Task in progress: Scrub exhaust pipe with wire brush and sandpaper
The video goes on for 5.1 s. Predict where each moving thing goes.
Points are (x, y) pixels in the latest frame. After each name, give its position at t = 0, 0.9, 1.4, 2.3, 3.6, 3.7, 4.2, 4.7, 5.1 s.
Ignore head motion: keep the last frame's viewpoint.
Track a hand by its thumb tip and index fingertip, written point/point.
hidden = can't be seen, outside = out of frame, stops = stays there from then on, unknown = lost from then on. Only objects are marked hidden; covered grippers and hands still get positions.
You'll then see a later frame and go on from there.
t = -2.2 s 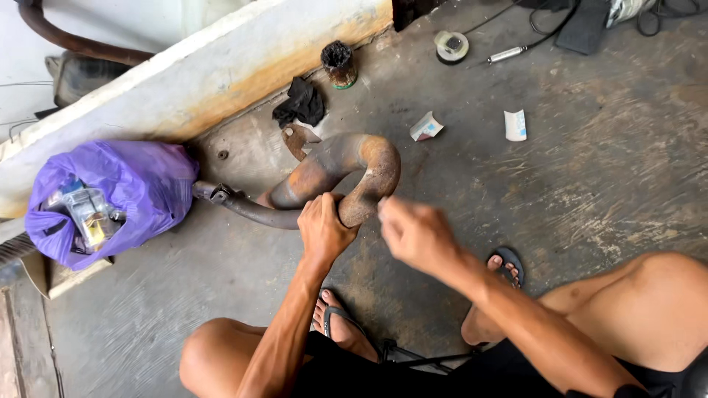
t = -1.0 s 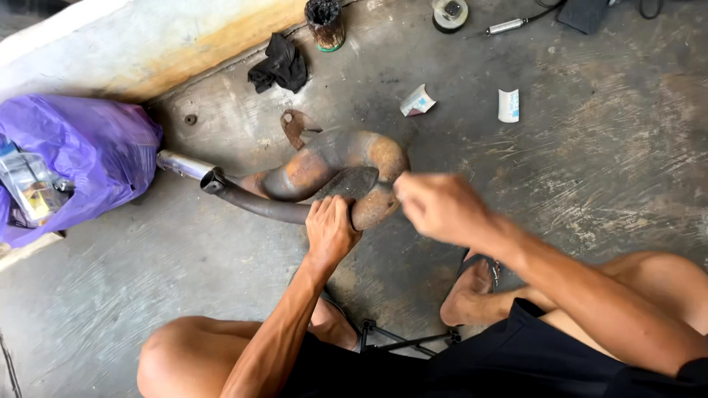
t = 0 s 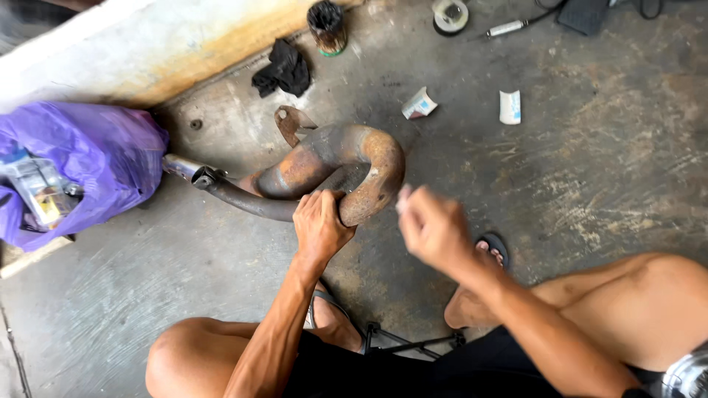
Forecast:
rusty exhaust pipe with silver muffler: (301, 168) (305, 159) (303, 169) (339, 171) (345, 172) (347, 176) (350, 182) (354, 185) (355, 190)
small black wire brush: hidden hidden hidden (405, 164) (368, 156) (379, 156) (366, 154) (378, 145) (369, 153)
left hand: (345, 210)/(340, 197) (351, 211)/(340, 195) (348, 219)/(349, 208) (395, 200)/(395, 204) (399, 198)/(401, 203) (397, 198)/(399, 205) (405, 210)/(404, 211) (410, 218)/(409, 220) (411, 219)/(412, 220)
right hand: (412, 185)/(415, 201) (407, 195)/(412, 199) (412, 189)/(399, 183) (409, 173)/(410, 169) (377, 164)/(379, 164) (381, 161)/(382, 161) (375, 164)/(375, 164) (384, 154)/(384, 153) (373, 156)/(375, 155)

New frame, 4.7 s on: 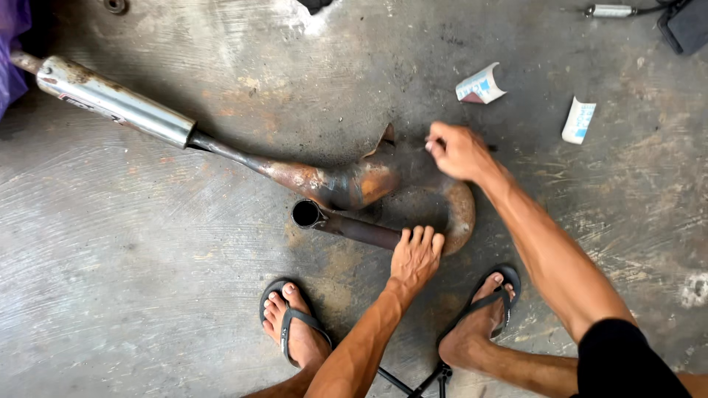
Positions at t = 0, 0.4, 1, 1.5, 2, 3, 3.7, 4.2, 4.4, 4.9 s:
small black wire brush: (425, 143) (407, 150) (396, 138) (403, 152) (402, 144) (407, 160) (394, 160) (399, 158) (400, 163) (402, 174)
right hand: (430, 159)/(429, 157) (414, 157)/(415, 155) (404, 148)/(409, 152) (408, 158)/(414, 164) (404, 150)/(411, 152) (413, 174)/(416, 173) (412, 180)/(399, 171) (412, 173)/(410, 173) (412, 173)/(408, 172) (433, 193)/(416, 182)

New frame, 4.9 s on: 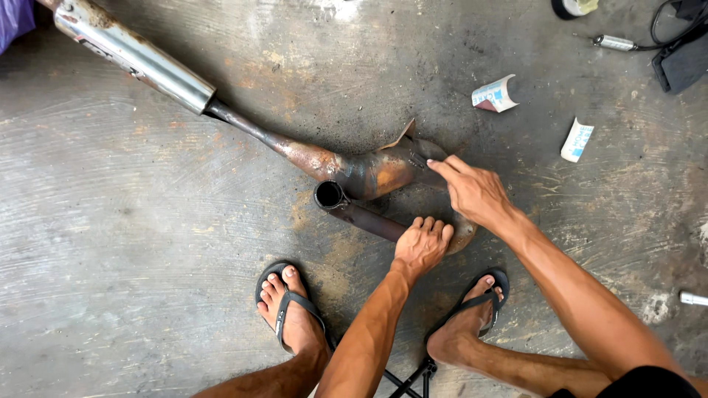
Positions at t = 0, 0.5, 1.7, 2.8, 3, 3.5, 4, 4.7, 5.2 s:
small black wire brush: (421, 161) (404, 158) (413, 154) (424, 160) (408, 162) (420, 155) (393, 161) (403, 170) (377, 185)
left hand: (443, 242)/(443, 239) (443, 238)/(442, 234) (444, 239)/(444, 236) (443, 241)/(444, 238) (444, 241)/(444, 238) (444, 240)/(443, 237) (445, 241)/(444, 238) (445, 242)/(443, 238) (440, 253)/(432, 252)
right hand: (451, 182)/(434, 170) (422, 165)/(415, 161) (426, 175)/(420, 173) (424, 168)/(430, 162) (416, 167)/(420, 165) (419, 160)/(428, 155) (405, 169)/(411, 163) (404, 179)/(408, 175) (387, 196)/(390, 191)

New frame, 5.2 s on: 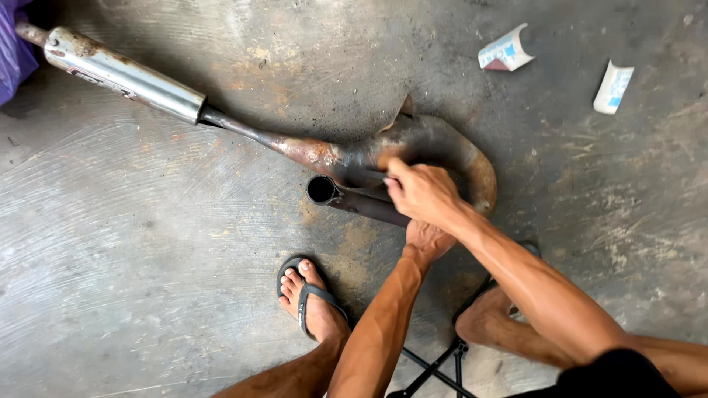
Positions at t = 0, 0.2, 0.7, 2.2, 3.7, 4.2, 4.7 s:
rusty exhaust pipe with silver muffler: (376, 159) (375, 155) (377, 155) (382, 153) (432, 117) (433, 111) (427, 115)
small black wire brush: (376, 174) (351, 176) (366, 190) hidden (525, 164) (425, 166) (426, 161)
left hand: (460, 234)/(452, 233) (459, 233)/(453, 229) (461, 235)/(458, 221) (318, 159)/(307, 172) (302, 253)/(282, 226) stops
right hand: (388, 185)/(391, 178) (364, 187)/(365, 180) (382, 193)/(382, 189) (396, 227)/(405, 200) (503, 175)/(518, 155) (417, 186)/(416, 183) (414, 183)/(400, 196)

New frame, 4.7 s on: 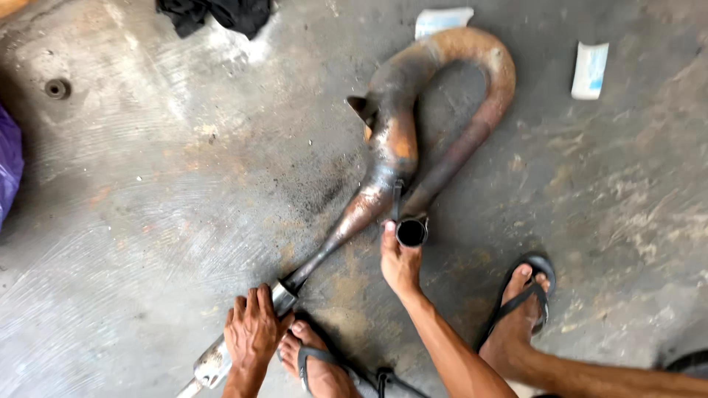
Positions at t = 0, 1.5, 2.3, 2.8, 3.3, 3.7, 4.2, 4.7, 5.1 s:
rusty exhaust pipe with silver muffler: (393, 148) (394, 153) (392, 151) (391, 152) (373, 137) (331, 145) stops
small black wire brush: (396, 203) (389, 217) (392, 211) (406, 202) (399, 230) (397, 164) (351, 165) (357, 172) (366, 161)
left hand: (293, 317)/(266, 299) (293, 314)/(266, 295) (292, 305)/(266, 292) (293, 304)/(265, 291) (288, 312)/(263, 294) (293, 333)/(281, 297) (311, 322)/(283, 293) (308, 317)/(285, 292) (308, 322)/(286, 299)
right hand: (387, 231)/(377, 244) (384, 235)/(372, 254) (392, 224)/(373, 243) (399, 213)/(385, 226) (390, 251)/(374, 263) (398, 192)/(401, 182) (354, 184)/(355, 187) (358, 183)/(360, 191) (357, 172)/(358, 178)

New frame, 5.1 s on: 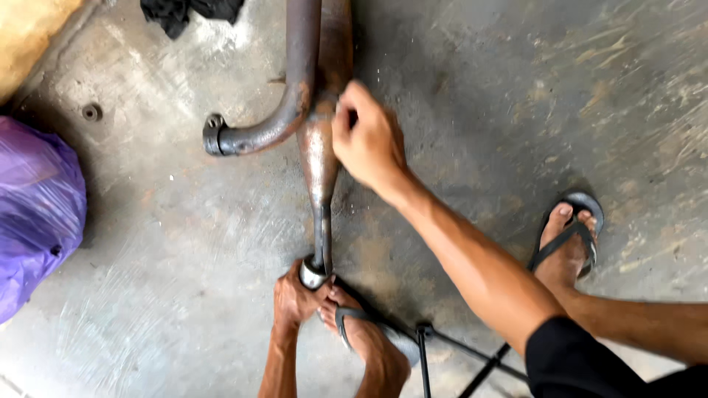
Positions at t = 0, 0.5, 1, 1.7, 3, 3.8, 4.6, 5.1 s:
rusty exhaust pipe with silver muffler: (325, 108) (327, 99) (330, 86) (334, 107) (331, 96) (309, 152) (307, 175) (306, 156)
small black wire brush: (341, 111) (334, 123) (323, 117) (319, 143) (342, 123) (341, 145) (326, 128) (323, 86)
left hand: (335, 278)/(313, 260) (335, 275)/(313, 262) (334, 273)/(313, 257) (332, 281)/(311, 262) (334, 274)/(312, 255) (289, 312)/(274, 291) (287, 297)/(263, 290) (284, 293)/(261, 284)
right hand: (336, 124)/(336, 130) (331, 139)/(329, 140) (329, 136)/(327, 140) (347, 178)/(353, 182) (368, 138)/(377, 148) (351, 156)/(354, 160) (343, 119)/(360, 131) (333, 113)/(348, 119)

